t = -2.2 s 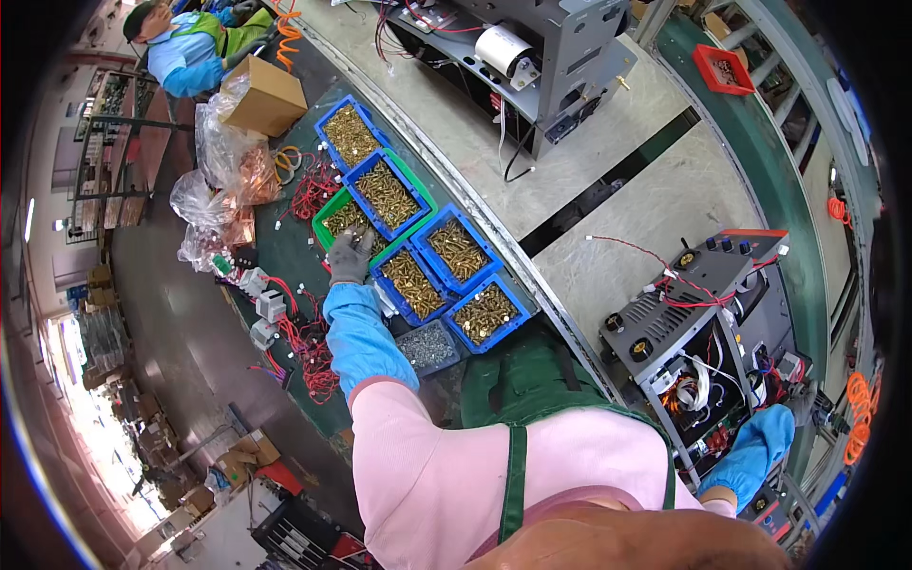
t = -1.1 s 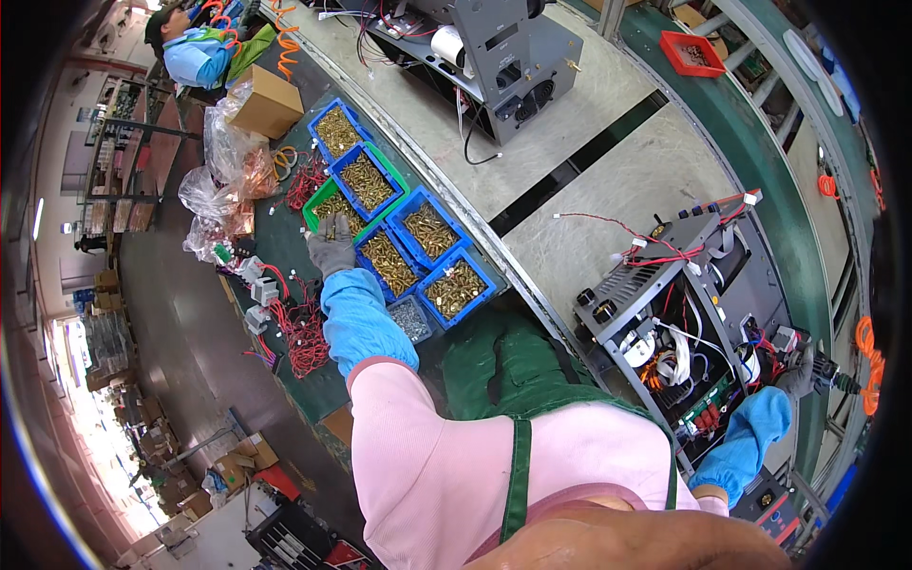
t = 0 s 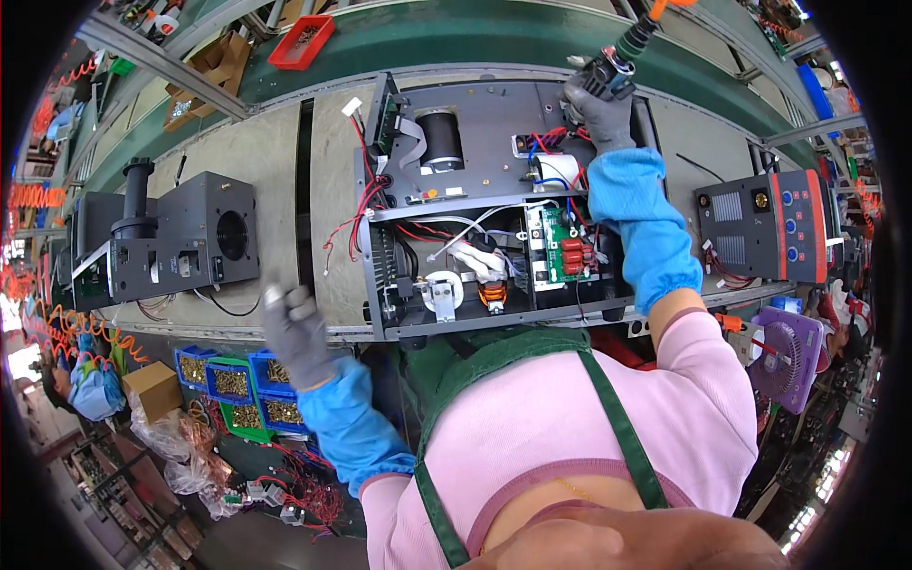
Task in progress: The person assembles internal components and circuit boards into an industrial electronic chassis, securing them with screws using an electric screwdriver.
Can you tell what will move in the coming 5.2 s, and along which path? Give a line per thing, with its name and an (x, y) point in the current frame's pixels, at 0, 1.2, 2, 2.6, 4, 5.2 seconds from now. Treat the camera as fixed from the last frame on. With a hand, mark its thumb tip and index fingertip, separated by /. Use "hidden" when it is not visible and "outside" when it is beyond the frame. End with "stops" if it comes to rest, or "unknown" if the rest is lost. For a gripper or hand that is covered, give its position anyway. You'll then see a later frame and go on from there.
silver pneumatic screwdriver with green collar: (610, 71) (708, 212) (700, 207) (678, 191) (587, 219) (583, 205)
left hand: (281, 290)/(274, 266) (515, 247)/(525, 235) (485, 231)/(480, 223) (496, 237)/(494, 230) (504, 238)/(502, 233) (461, 258)/(470, 241)
right hand: (569, 86)/(575, 63) (699, 211)/(686, 209) (679, 201)/(663, 188) (642, 191)/(640, 154) (540, 243)/(544, 207) (540, 230)/(539, 201)

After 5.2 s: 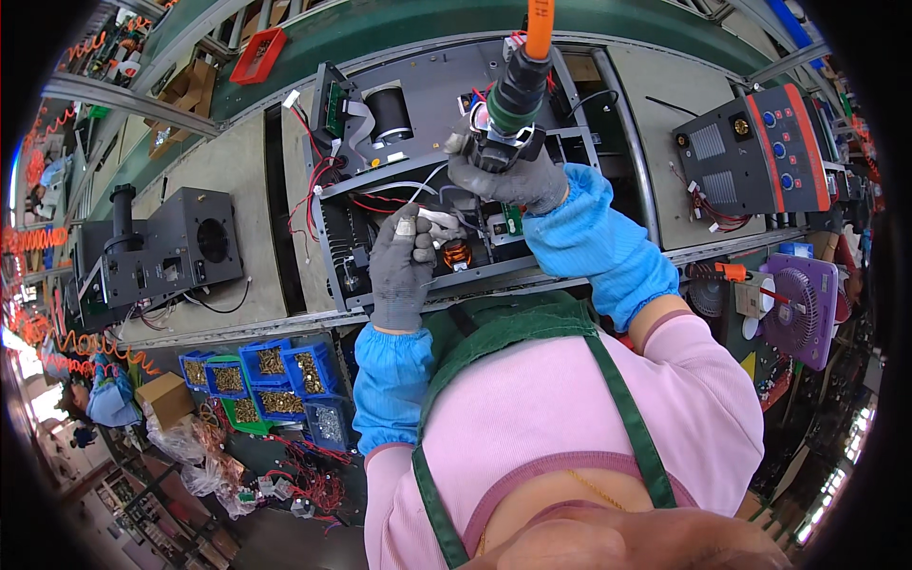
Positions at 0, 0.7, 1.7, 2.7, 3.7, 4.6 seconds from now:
silver pneumatic screwdriver with green collar: (502, 140) (639, 132) (654, 156) (535, 224) (541, 224) (532, 216)
left hand: (402, 220)/(414, 204) (432, 215)/(447, 203) (451, 220)/(457, 206) (468, 234)/(465, 225) (476, 231)/(472, 226) (451, 221)/(452, 201)
right hand: (458, 173)/(454, 145) (584, 132)/(566, 85) (624, 148)/(611, 114) (486, 247)/(480, 211) (488, 240)/(491, 208) (492, 242)/(494, 193)

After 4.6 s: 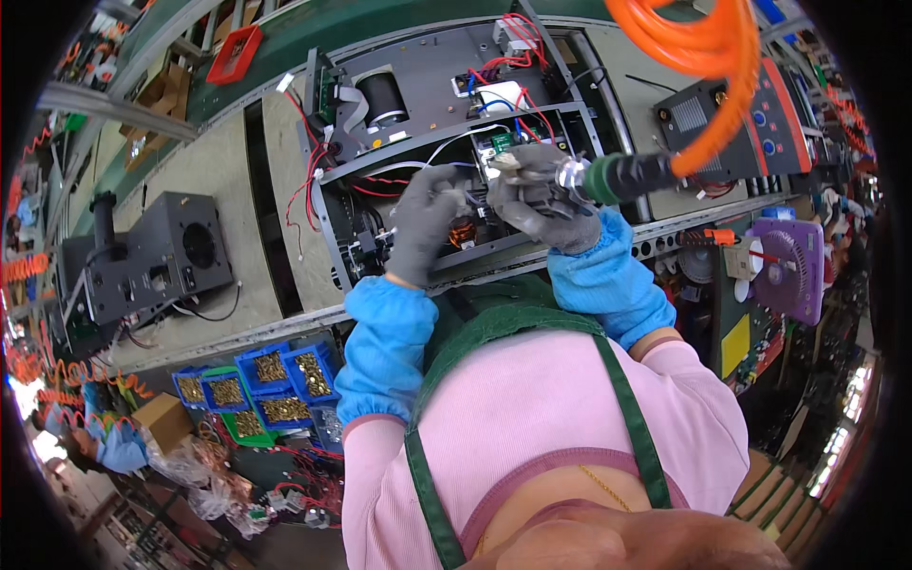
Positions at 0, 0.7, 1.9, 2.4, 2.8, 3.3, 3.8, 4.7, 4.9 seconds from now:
silver pneumatic screwdriver with green collar: (549, 182) (723, 147) (717, 132) (641, 115) (598, 94) (562, 113) (566, 124) (731, 133) (740, 144)
left hand: (457, 198)/(456, 179) (507, 165)/(516, 149) (506, 151)/(520, 140) (500, 160)/(508, 159) (498, 167)/(504, 164) (511, 156)/(514, 152) (511, 159)/(508, 153) (516, 134)/(528, 135) (519, 128)/(534, 141)
right hand: (510, 211)/(511, 162) (705, 127)/(688, 135) (708, 119)/(703, 82) (582, 111)/(591, 76) (543, 102)/(557, 69) (512, 139)/(509, 105) (512, 150)/(515, 117) (724, 126)/(699, 89) (740, 136)/(713, 120)

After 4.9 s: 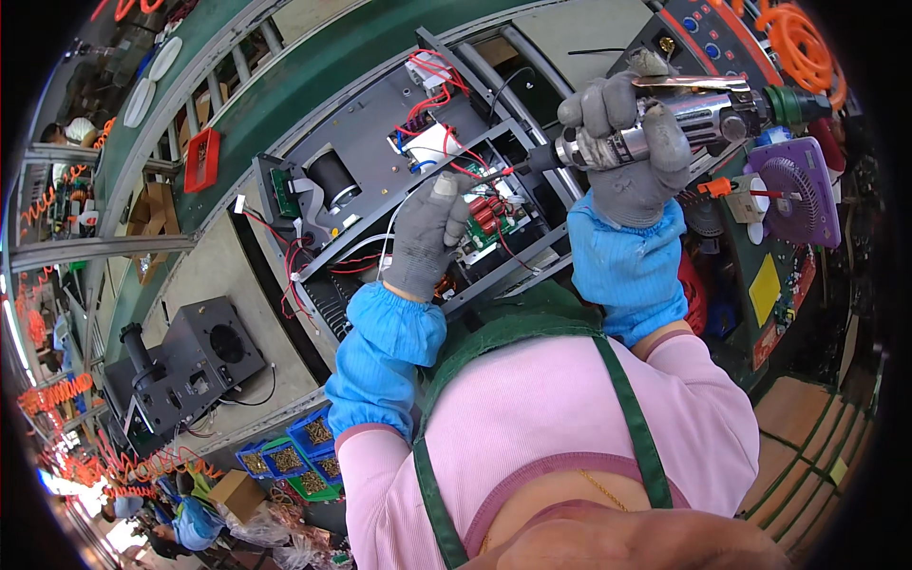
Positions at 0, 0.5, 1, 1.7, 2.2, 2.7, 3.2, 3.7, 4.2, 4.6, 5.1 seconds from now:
silver pneumatic screwdriver with green collar: (667, 131) (660, 129) (656, 127) (668, 124) (684, 130) (668, 122) (648, 121) (615, 121) (564, 153) (524, 152) (521, 151)
left hand: (445, 185)/(469, 185) (449, 183)/(471, 178) (455, 191)/(462, 176) (477, 177)/(490, 171) (510, 209)/(501, 188) (479, 191)/(473, 181) (472, 192)/(490, 183) (475, 190)/(488, 181) (477, 183)/(484, 176) (506, 174)/(511, 163) (502, 163)/(511, 151)
right hand: (662, 123)/(627, 113) (651, 120)/(609, 111) (646, 115)/(624, 90) (668, 114)/(648, 93) (699, 120)/(685, 104) (667, 112)/(647, 103) (624, 112)/(606, 110) (592, 110)/(578, 101) (532, 170)/(513, 139) (484, 172)/(478, 147) (481, 193)/(475, 140)

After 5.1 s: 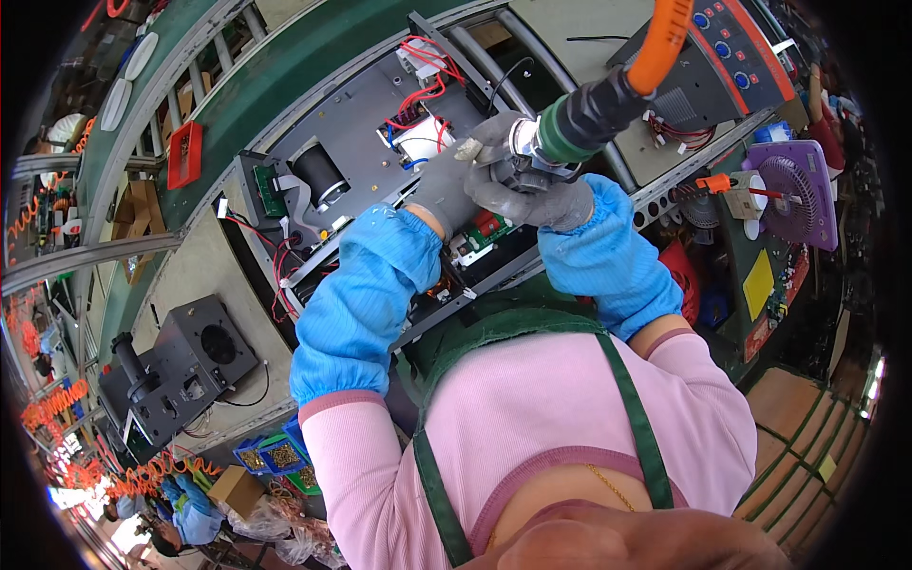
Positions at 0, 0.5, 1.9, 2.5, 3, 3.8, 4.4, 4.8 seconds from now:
silver pneumatic screwdriver with green collar: (523, 157) (695, 195) (629, 252) stops
yellow square insulation sheet: (757, 285) (757, 285) (757, 285) (757, 285) (757, 285) (758, 296) (748, 315) (744, 319)
left hand: (499, 163)/(508, 150) (358, 172)/(352, 155) (323, 192)/(324, 171) (512, 293)/(505, 268) (616, 376)/(618, 362) (708, 355)/(711, 342) (730, 308)/(725, 309) (726, 335)/(724, 324)
right hand: (479, 205)/(471, 144) (699, 222)/(668, 157) (614, 278)/(624, 271) (714, 293)/(725, 285) (744, 297)/(755, 291) (733, 312)/(749, 290) (733, 333)/(736, 319) (774, 302)/(779, 293)

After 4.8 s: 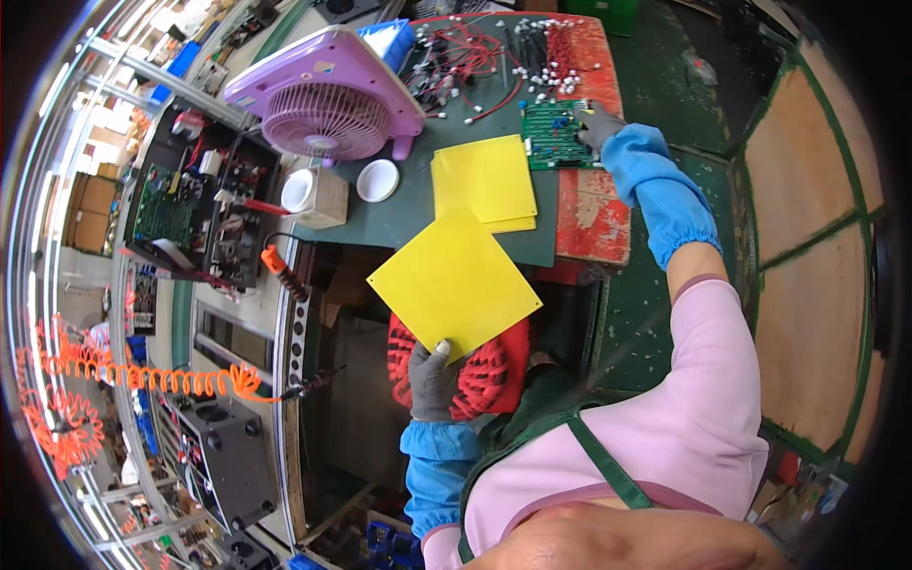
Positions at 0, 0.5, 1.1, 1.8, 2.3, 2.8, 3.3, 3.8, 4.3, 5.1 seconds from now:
yellow square insulation sheet: (455, 286) (411, 325) (314, 517) (264, 537) (193, 500) (200, 495) (201, 496) (196, 495) (180, 499) (165, 459)
large green circuit board: (561, 134) (565, 116) (334, 482) (276, 509) (196, 475) (215, 480) (219, 483) (216, 486) (201, 492) (171, 454)
left hand: (443, 344)/(445, 326) (414, 381)/(411, 358) (346, 525)/(338, 509) (277, 540)/(274, 525) (211, 507)/(212, 500) (217, 502)/(213, 492) (216, 500)/(215, 490) (213, 504)/(213, 494) (207, 511)/(206, 503) (164, 473)/(166, 469)
right hand: (582, 132)/(575, 111) (594, 116)/(589, 104) (337, 468)/(326, 473) (265, 493)/(256, 499) (187, 462)/(179, 465) (204, 467)/(197, 466) (207, 472)/(202, 472) (191, 461)/(190, 449) (173, 475)/(172, 462) (156, 427)/(155, 423)

